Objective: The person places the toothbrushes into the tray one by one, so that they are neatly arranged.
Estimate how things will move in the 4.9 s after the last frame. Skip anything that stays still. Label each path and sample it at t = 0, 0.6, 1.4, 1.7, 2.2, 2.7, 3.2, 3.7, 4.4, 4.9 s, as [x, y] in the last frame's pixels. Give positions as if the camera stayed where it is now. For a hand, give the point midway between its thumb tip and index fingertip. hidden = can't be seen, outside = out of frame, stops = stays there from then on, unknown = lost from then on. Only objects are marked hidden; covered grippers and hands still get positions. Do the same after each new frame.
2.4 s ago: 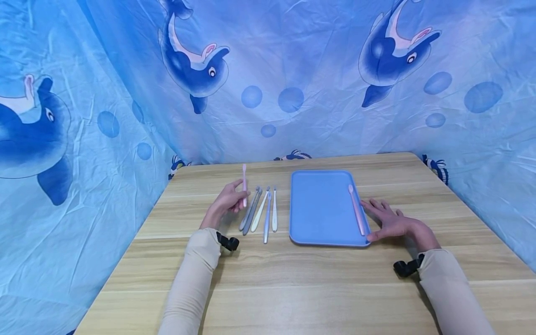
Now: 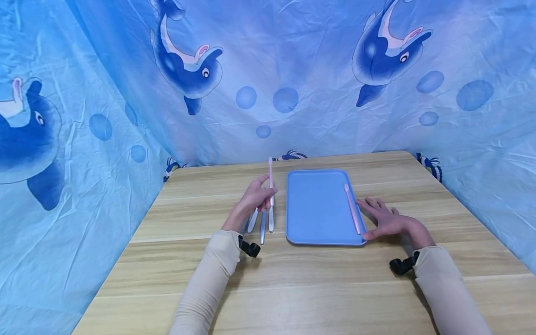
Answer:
pink toothbrush: [271, 181] [281, 181] [291, 184] [297, 185] [304, 186] [309, 187] [315, 188] [321, 188] [330, 191] [339, 195]
left hand: [269, 183] [279, 183] [290, 184] [295, 185] [302, 187] [308, 188] [314, 189] [320, 190] [330, 192] [340, 196]

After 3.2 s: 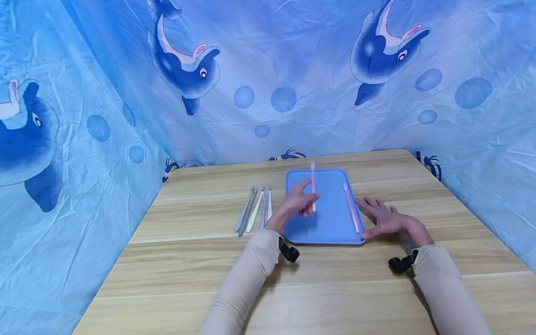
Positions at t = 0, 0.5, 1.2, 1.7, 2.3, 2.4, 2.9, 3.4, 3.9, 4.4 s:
pink toothbrush: [313, 187] [319, 188] [329, 190] [338, 194] [343, 198] [343, 199] [346, 202] [347, 204] stops
left hand: [313, 188] [319, 189] [329, 192] [338, 195] [344, 200] [344, 201] [347, 204] [349, 208] [350, 212] [351, 214]

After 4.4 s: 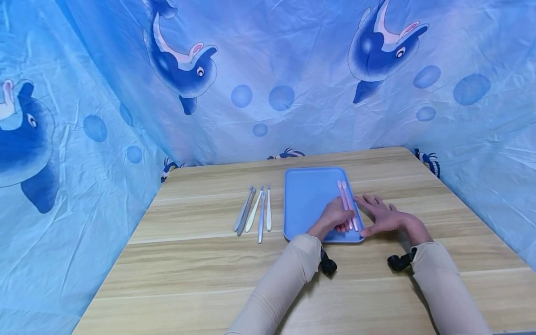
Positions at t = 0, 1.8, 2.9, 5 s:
left hand: [350, 213] [323, 190] [311, 187] [278, 184]

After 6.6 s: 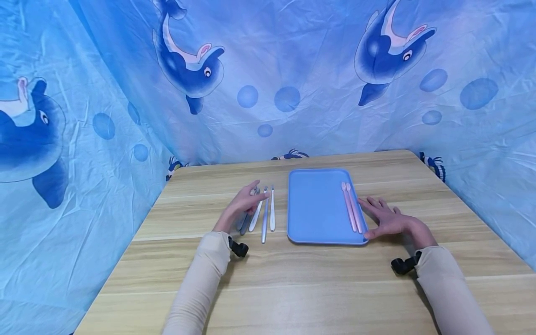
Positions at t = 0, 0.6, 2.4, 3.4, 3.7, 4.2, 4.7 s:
light gray toothbrush: [245, 212] [245, 212] [246, 207] [240, 206] [241, 204] [240, 199] [242, 194]
left hand: [259, 188] [249, 192] [237, 206] [237, 205] [237, 203] [236, 197] [237, 193]

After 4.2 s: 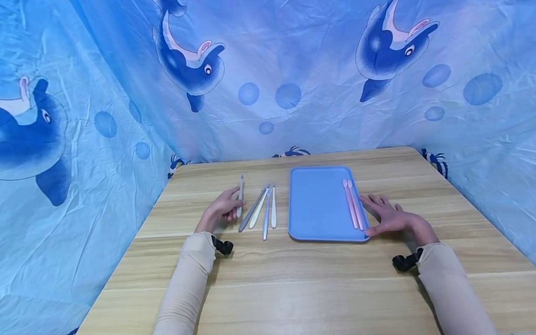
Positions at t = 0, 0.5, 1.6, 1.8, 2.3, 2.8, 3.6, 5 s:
light gray toothbrush: [241, 196] [243, 192] [249, 187] [252, 185] [262, 187] [271, 188] [280, 188] [302, 189]
left hand: [237, 194] [238, 190] [246, 184] [249, 183] [260, 185] [269, 185] [278, 185] [299, 186]

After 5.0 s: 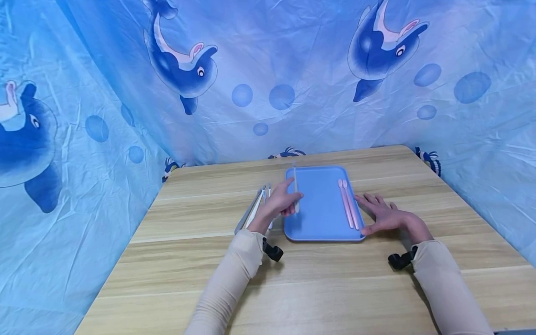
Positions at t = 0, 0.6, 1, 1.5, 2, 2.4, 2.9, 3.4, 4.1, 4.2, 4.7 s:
light gray toothbrush: [296, 190] [304, 190] [309, 190] [317, 191] [325, 193] [328, 194] [335, 199] [340, 202] stops
left hand: [294, 186] [302, 186] [308, 187] [316, 188] [324, 190] [327, 192] [334, 196] [338, 201] [339, 203] stops

